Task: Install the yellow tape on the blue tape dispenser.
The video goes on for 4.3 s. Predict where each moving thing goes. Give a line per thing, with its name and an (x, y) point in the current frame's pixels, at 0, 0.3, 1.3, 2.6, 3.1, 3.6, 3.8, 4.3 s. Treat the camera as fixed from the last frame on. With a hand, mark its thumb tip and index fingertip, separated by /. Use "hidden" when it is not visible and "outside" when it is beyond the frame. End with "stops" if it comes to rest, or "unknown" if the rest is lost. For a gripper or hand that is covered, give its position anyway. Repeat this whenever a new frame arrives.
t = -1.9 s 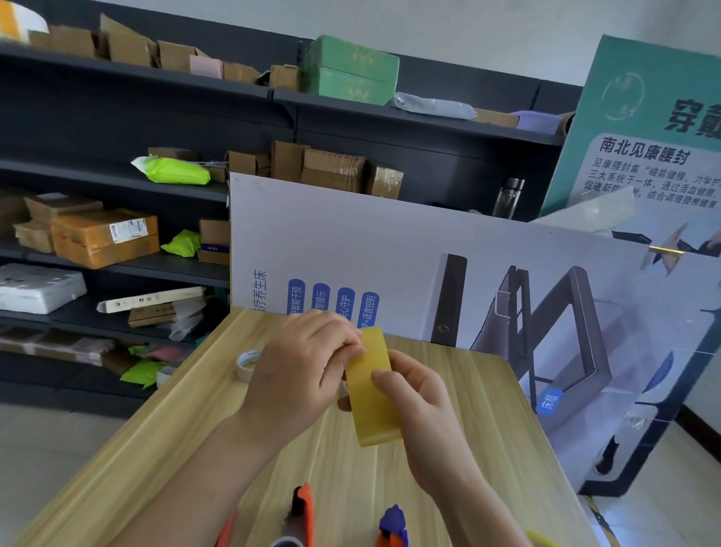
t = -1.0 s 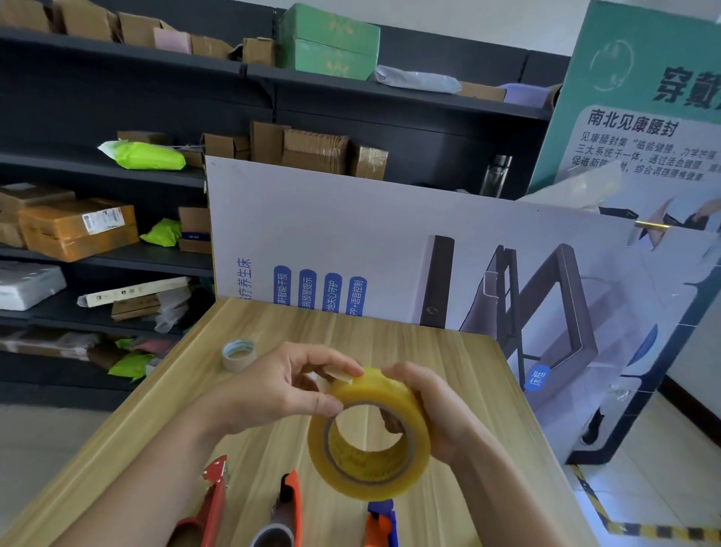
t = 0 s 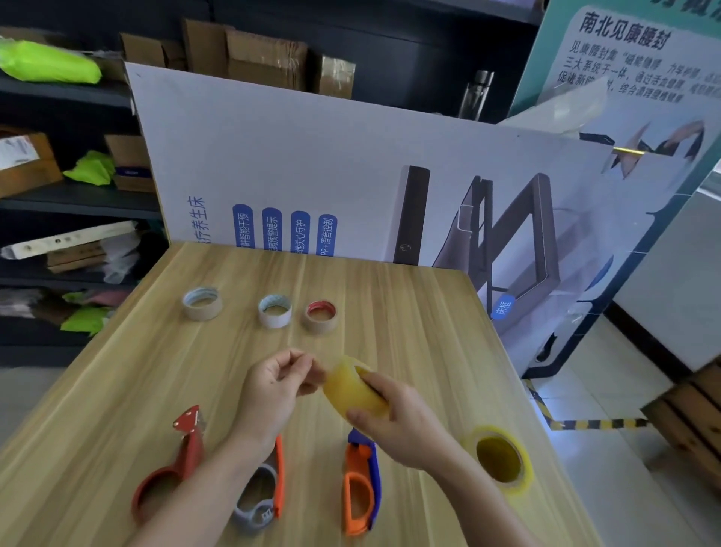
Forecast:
yellow tape roll: (355, 390) (369, 437) (336, 492) (363, 504) (361, 509) (354, 467) (358, 433) (369, 355)
blue and orange tape dispenser: (360, 482) (360, 482) (360, 482) (388, 428) (386, 426) (395, 374) (409, 329) (432, 268)
left hand: (309, 358)/(321, 361) (317, 417)/(357, 375) (333, 464)/(331, 443) (364, 473)/(359, 470) (361, 473)/(357, 466) (337, 421)/(355, 432) (347, 411)/(358, 413) (371, 367)/(370, 335)
right hand: (346, 407)/(349, 373) (372, 405)/(368, 406) (374, 444)/(378, 446) (399, 476)/(382, 469) (378, 479)/(378, 470) (377, 458)/(371, 441) (380, 421)/(376, 400) (378, 345)/(357, 354)

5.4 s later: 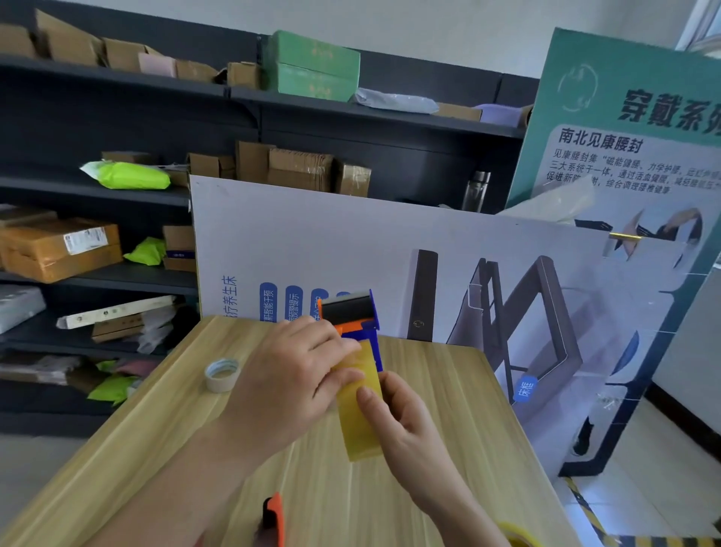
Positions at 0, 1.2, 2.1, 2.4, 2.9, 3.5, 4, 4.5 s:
yellow tape roll: (360, 400) (332, 417) (316, 400) (317, 402) (323, 420) (326, 436) (342, 419) (340, 423)
blue and orange tape dispenser: (356, 332) (319, 361) (307, 343) (306, 341) (311, 360) (300, 384) (319, 379) (324, 384)
left hand: (361, 365)/(352, 354) (315, 298)/(301, 308) (277, 223)/(275, 239) (266, 207)/(264, 226) (281, 210)/(275, 225) (269, 252)/(263, 263) (275, 352)/(280, 341) (305, 395)/(317, 389)
right hand: (356, 388)/(350, 398) (319, 418)/(326, 418) (295, 412)/(302, 393) (299, 397)/(304, 397) (320, 404)/(318, 411) (320, 413)/(311, 419) (344, 384)/(354, 400) (349, 382)/(338, 386)

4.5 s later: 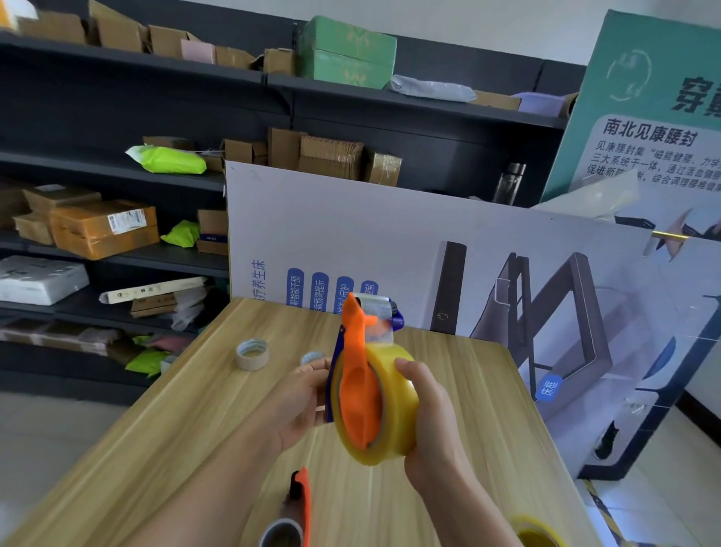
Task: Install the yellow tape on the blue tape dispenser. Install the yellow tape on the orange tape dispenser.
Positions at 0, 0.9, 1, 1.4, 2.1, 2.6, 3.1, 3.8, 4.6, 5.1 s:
yellow tape roll: (376, 404) (394, 446) (396, 468) outside outside outside outside stops
blue and orange tape dispenser: (357, 368) (374, 429) (374, 451) (380, 542) outside outside outside stops
yellow tape roll: (536, 533) (536, 533) (536, 533) (536, 533) (536, 533) (536, 533) (531, 539) (596, 519) (568, 408) (426, 392)
left hand: (338, 377)/(351, 372) (361, 458)/(370, 477) (361, 485)/(369, 502) outside outside outside outside/(466, 527) (520, 522)/(507, 496) (470, 373)/(458, 397) (392, 357)/(380, 350)
right hand: (388, 365)/(375, 369) (400, 412)/(387, 422) (398, 436)/(386, 444) (395, 516)/(387, 537) outside outside (514, 539)/(522, 540) (566, 539)/(551, 515) (506, 402)/(500, 433) (404, 367)/(380, 376)

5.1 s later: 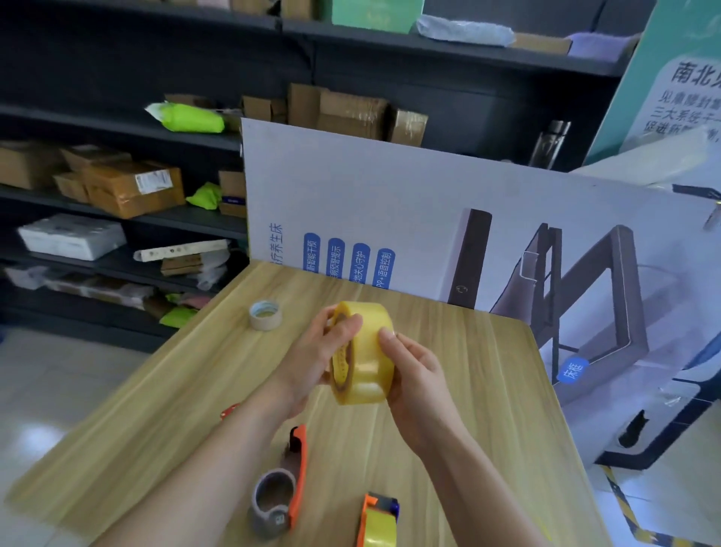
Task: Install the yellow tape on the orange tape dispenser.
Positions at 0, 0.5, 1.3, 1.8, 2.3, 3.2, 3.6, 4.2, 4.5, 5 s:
yellow tape roll: (362, 352) (254, 350) (317, 321) (308, 330) (279, 313) (271, 261) (244, 282) (236, 315) (229, 354) (231, 438)
left hand: (361, 317)/(360, 312) (263, 291)/(307, 344) (314, 299)/(337, 280) (320, 284)/(329, 290) (295, 269)/(290, 267) (267, 252)/(264, 257) (251, 245)/(253, 257) (254, 288)/(276, 285) (251, 326)/(255, 326) (241, 421)/(247, 408)
right hand: (378, 330)/(354, 337) (267, 338)/(252, 333) (317, 316)/(309, 306) (339, 332)/(326, 336) (318, 276)/(314, 279) (278, 289)/(281, 286) (283, 272)/(269, 279) (285, 293)/(274, 311) (261, 319)/(264, 333) (251, 420)/(272, 409)

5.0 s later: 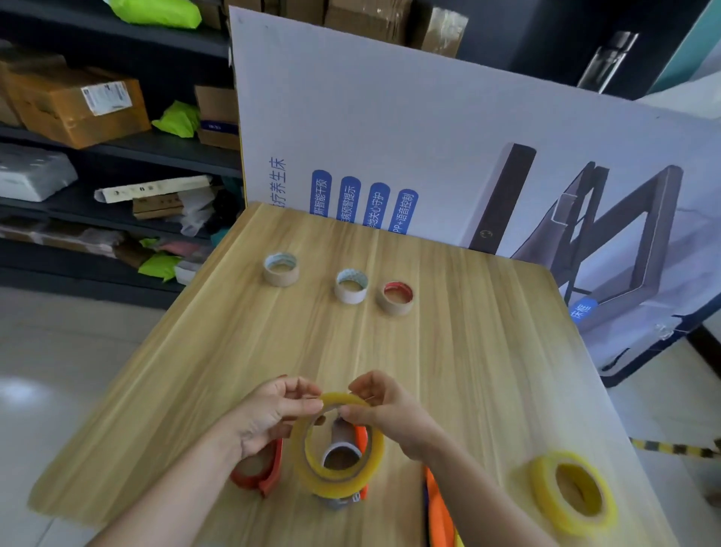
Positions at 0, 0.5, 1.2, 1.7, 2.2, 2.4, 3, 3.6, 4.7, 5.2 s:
yellow tape roll: (337, 445) (341, 505) (333, 506) (342, 472) (341, 452) (339, 450) (343, 428) (360, 341) (368, 316) (360, 325)
orange and grey tape dispenser: (348, 457) (349, 446) (353, 444) (361, 430) (357, 428) (356, 426) (361, 401) (365, 296) (360, 254) (350, 261)
left hand: (325, 415)/(322, 397) (342, 466)/(342, 439) (342, 467)/(342, 443) (343, 433)/(344, 414) (338, 413)/(323, 398) (336, 412)/(324, 413) (327, 387)/(333, 399) (351, 338)/(368, 335) (351, 289)/(346, 298) (333, 261)/(328, 275)
right hand: (336, 413)/(348, 395) (359, 444)/(361, 455) (393, 434)/(387, 439) (358, 443)/(363, 437) (358, 422)/(362, 421) (359, 426)/(363, 419) (365, 408)/(364, 399) (351, 345)/(352, 346) (364, 317)/(356, 309) (355, 324)/(351, 317)

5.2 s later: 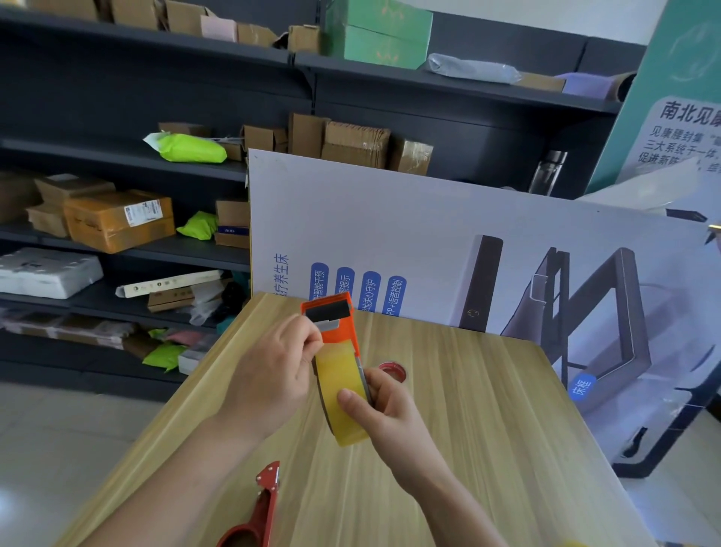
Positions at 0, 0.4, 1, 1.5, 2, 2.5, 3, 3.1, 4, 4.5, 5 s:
yellow tape roll: (342, 392) (351, 390) (351, 401) (355, 408) (358, 398) (351, 394) (344, 394) (340, 392) (355, 384) (366, 386) (367, 407)
orange and grey tape dispenser: (335, 337) (342, 334) (332, 359) (333, 360) (333, 350) (339, 347) (325, 345) (328, 343) (334, 336) (340, 343) (339, 365)
left hand: (318, 338)/(315, 349) (359, 381)/(353, 340) (331, 321)/(337, 329) (357, 311)/(351, 318) (319, 290)/(315, 301) (301, 289)/(300, 298) (282, 239)/(285, 254) (275, 235)/(277, 250) (286, 217)/(290, 230) (308, 197)/(308, 208) (280, 197)/(280, 205)
right hand: (338, 392)/(337, 387) (345, 388)/(345, 387) (333, 397)/(353, 404) (340, 402)/(359, 410) (347, 407)/(361, 402) (341, 383)/(358, 398) (332, 378)/(346, 394) (333, 396)/(344, 397) (348, 365)/(359, 381) (357, 359)/(365, 380) (357, 379)/(366, 398)

